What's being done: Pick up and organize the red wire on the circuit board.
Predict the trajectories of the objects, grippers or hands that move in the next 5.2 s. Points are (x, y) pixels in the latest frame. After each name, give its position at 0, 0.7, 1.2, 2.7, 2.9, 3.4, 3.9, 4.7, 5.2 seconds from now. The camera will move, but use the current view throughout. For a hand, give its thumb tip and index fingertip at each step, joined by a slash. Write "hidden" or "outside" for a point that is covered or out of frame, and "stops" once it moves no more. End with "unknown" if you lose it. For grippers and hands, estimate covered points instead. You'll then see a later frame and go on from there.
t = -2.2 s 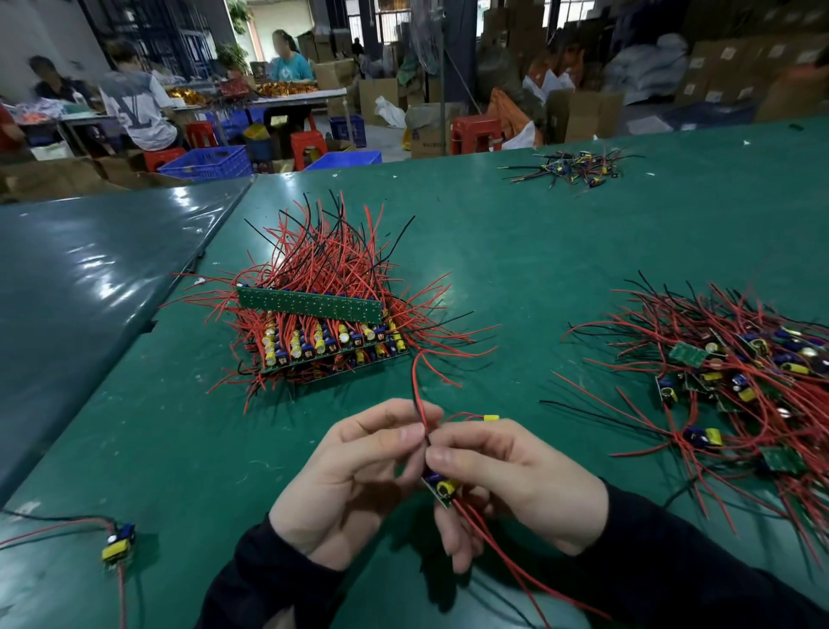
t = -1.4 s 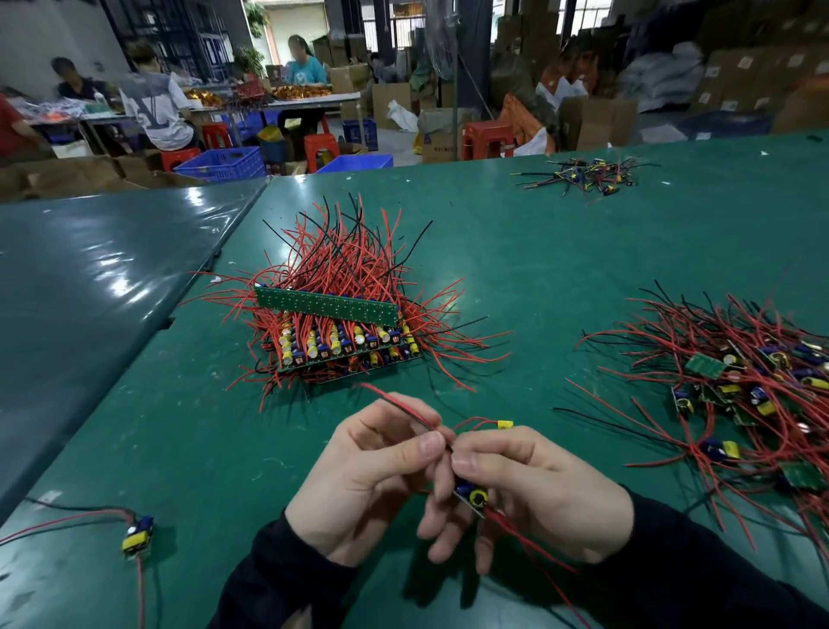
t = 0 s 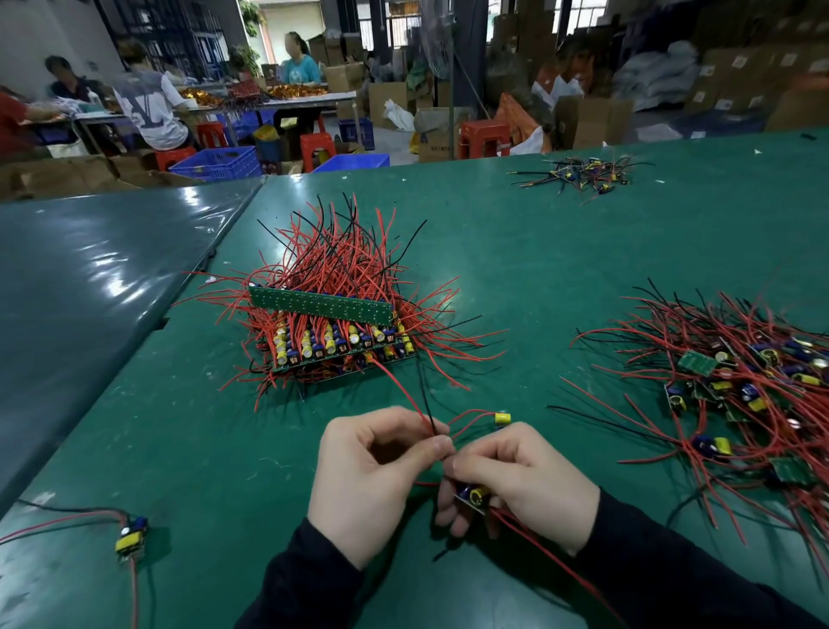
small driver board with red and black wires: (473, 498) (470, 516) (471, 536) (468, 497) (472, 497) (468, 494) (463, 524) (693, 335) hidden
left hand: (457, 447)/(448, 445) (420, 415)/(446, 412) (413, 415)/(428, 405) (387, 403)/(384, 369) (455, 464)/(471, 446) (436, 427)/(448, 427) (359, 383)/(371, 378) (331, 364)/(372, 380) (344, 373)/(377, 386)
right hand: (442, 463)/(443, 509) (422, 478)/(442, 530) (421, 502)/(439, 551) (427, 467)/(420, 487) (431, 461)/(441, 497) (433, 465)/(430, 495) (418, 491)/(414, 519) (651, 348)/(675, 339) (659, 303)/(644, 295)

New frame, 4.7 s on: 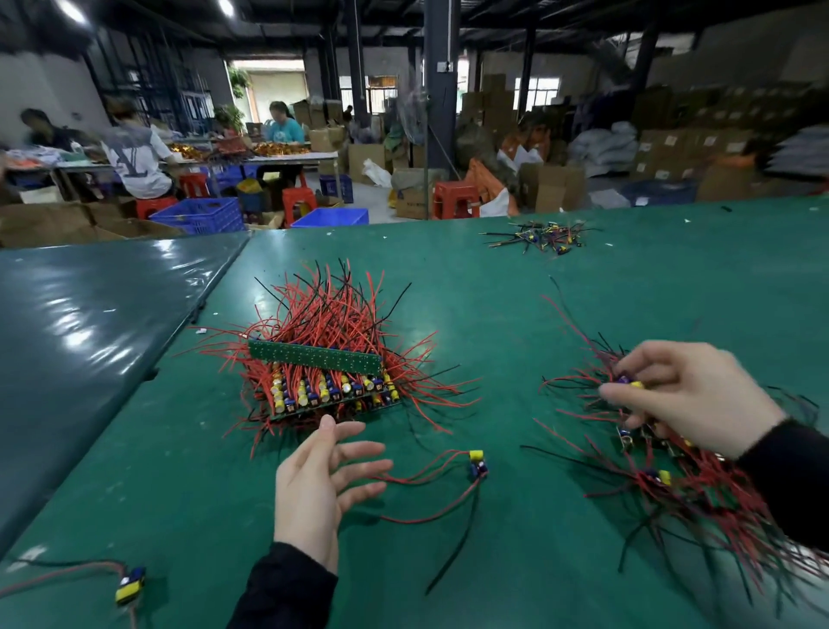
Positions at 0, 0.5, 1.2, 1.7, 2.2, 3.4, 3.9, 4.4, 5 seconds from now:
small driver board with red and black wires: (478, 464) (478, 464) (451, 478) (446, 476) (445, 473) (443, 499) (447, 492) (448, 505) (444, 510)
left hand: (329, 414)/(364, 428) (340, 422)/(369, 433) (442, 485)/(432, 466) (421, 457)/(408, 445) (380, 456)/(392, 435) (431, 482)/(432, 487) (425, 470)/(424, 471) (413, 463)/(423, 469) (397, 456)/(416, 466)
right hand: (598, 396)/(617, 388) (596, 362)/(585, 355) (429, 496)/(425, 470) (418, 491)/(437, 502) (433, 461)/(429, 488) (419, 517)/(418, 524) (422, 490)/(422, 511) (417, 491)/(437, 517) (407, 501)/(426, 519)

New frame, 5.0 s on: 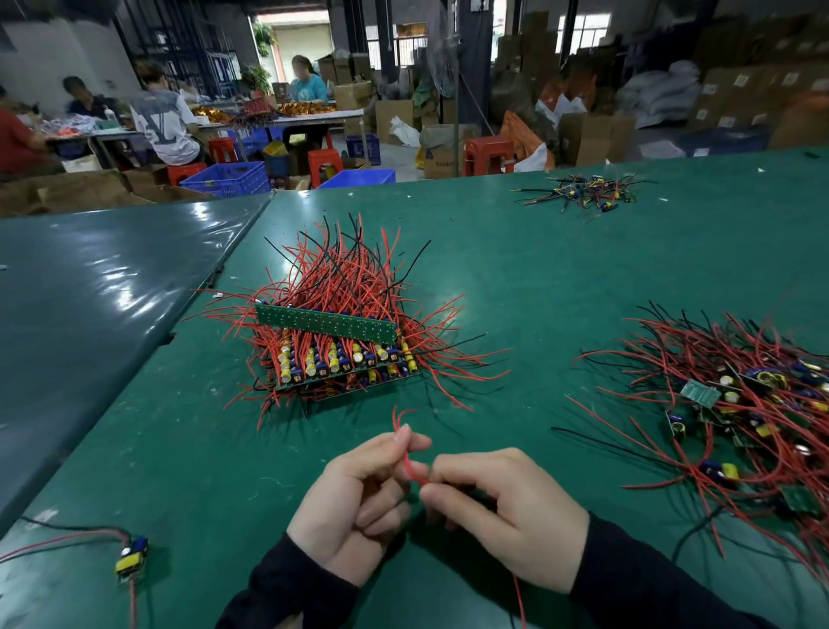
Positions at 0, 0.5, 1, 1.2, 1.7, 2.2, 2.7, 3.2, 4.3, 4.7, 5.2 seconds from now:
small driver board with red and black wires: (460, 497) (461, 493) (461, 498) (460, 497) (458, 505) (457, 516) (459, 513) (476, 497) (470, 424) (459, 435) (384, 410)
left hand: (408, 433)/(430, 445) (398, 427)/(427, 428) (388, 415)/(397, 398) (383, 417)/(394, 401) (365, 410)/(377, 394) (351, 402)/(358, 384) (340, 399)/(345, 389) (415, 438)/(423, 421) (427, 440)/(473, 463) (439, 462)/(445, 413) (364, 405)/(373, 408)
right hand: (418, 484)/(441, 504) (422, 477)/(439, 499) (426, 480)/(444, 505) (423, 482)/(437, 515) (421, 491)/(435, 526) (418, 504)/(435, 540) (420, 502)/(438, 543) (446, 464)/(456, 503) (477, 416)/(463, 415) (465, 426)/(469, 436) (569, 352)/(561, 338)

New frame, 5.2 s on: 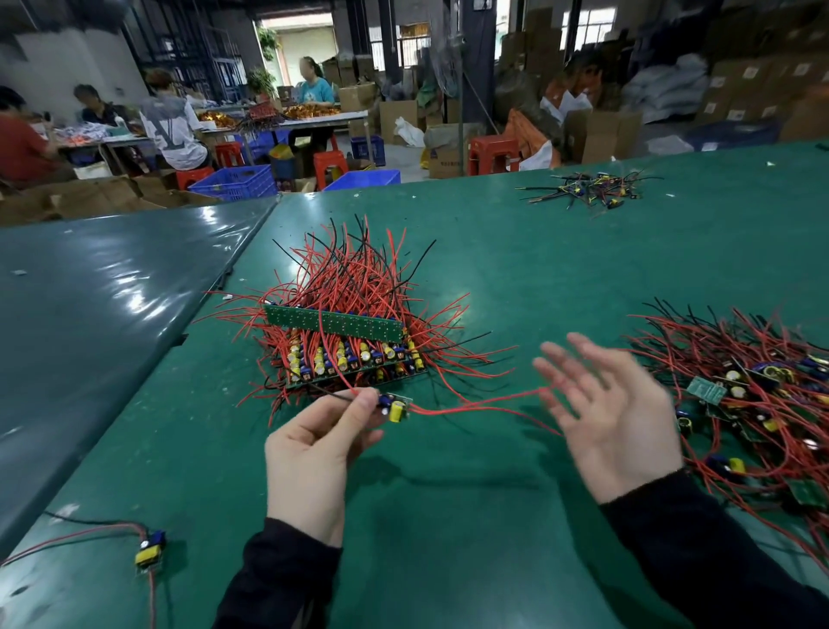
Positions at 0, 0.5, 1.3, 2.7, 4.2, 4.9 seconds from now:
small driver board with red and black wires: (392, 407) (455, 500) (449, 499) (470, 550) (475, 521) (475, 520)
left hand: (373, 402)/(381, 405) (460, 479)/(442, 479) (449, 451)/(429, 450) (424, 436)/(419, 438) (375, 403)/(368, 384) (440, 458)/(436, 459)
right hand: (573, 349)/(565, 335) (495, 475)/(463, 490) (437, 479)/(421, 498) (429, 507)/(438, 555) (442, 486)/(450, 533) (438, 485)/(445, 534)

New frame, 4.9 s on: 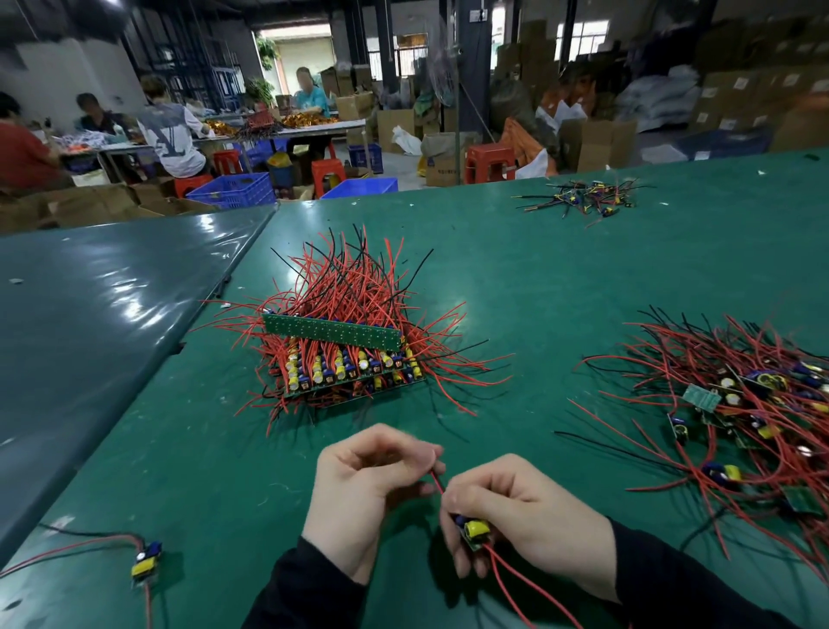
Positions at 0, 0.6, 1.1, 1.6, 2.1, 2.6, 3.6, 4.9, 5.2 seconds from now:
small driver board with red and black wires: (474, 530) (474, 556) (452, 576) (479, 500) hidden hidden hidden hidden hidden
long green circuit board strip with red wires: (333, 332) (333, 332) (333, 332) (333, 332) (333, 332) (333, 332) (374, 374) (487, 500) (492, 516)
left hand: (440, 467)/(435, 469) (378, 413)/(401, 422) (361, 410)/(360, 437) (328, 387)/(355, 401) (362, 401)/(387, 414) (367, 407)/(387, 424) (284, 373)/(363, 371) (437, 422)/(409, 457) (419, 434)/(418, 493)
right hand: (437, 495)/(445, 545) (428, 515)/(438, 567) (421, 532)/(448, 556) (501, 554)/(503, 537) (784, 384)/(798, 419) (573, 289)/(572, 264) (494, 367)/(494, 382) (418, 461)/(428, 468) (414, 468)/(424, 492)

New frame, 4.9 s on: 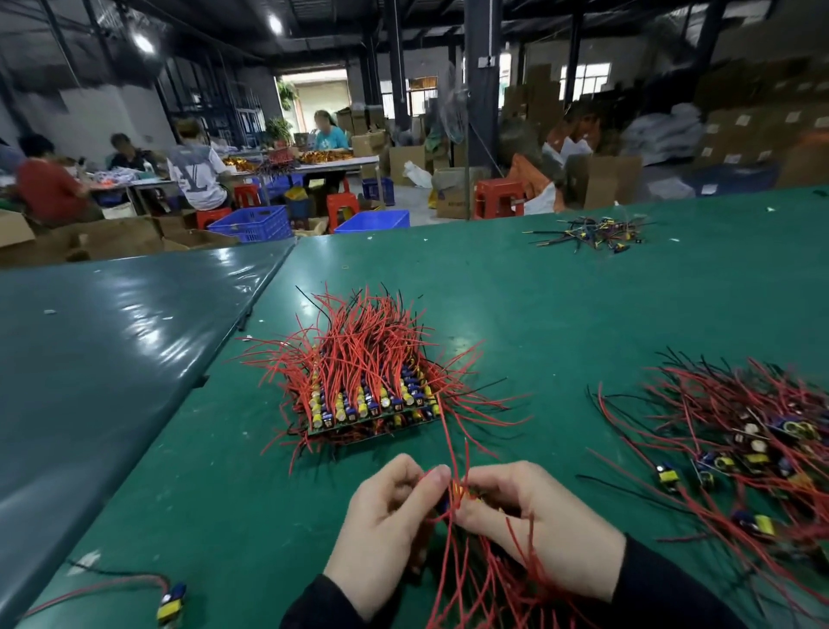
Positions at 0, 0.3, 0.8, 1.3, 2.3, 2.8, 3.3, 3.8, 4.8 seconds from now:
long green circuit board strip with red wires: (512, 551) (519, 569) (518, 565) (585, 514) (609, 519) stops
small driver board with red and black wires: (444, 499) (440, 516) (431, 511) (374, 464) (443, 508) (450, 485) (453, 498) (460, 486) (464, 516)
left hand: (460, 468)/(431, 502) (443, 481)/(443, 543) (438, 468)/(447, 538) (365, 436)/(401, 469) (443, 465)/(453, 554) unknown
right hand: (442, 508)/(450, 514) (440, 517)/(447, 540) (444, 504)/(447, 539) (516, 413)/(515, 447) (431, 521)/(422, 494) (450, 500)/(435, 479) (445, 509)/(435, 491) (464, 468)/(454, 455) (449, 554)/(439, 545)

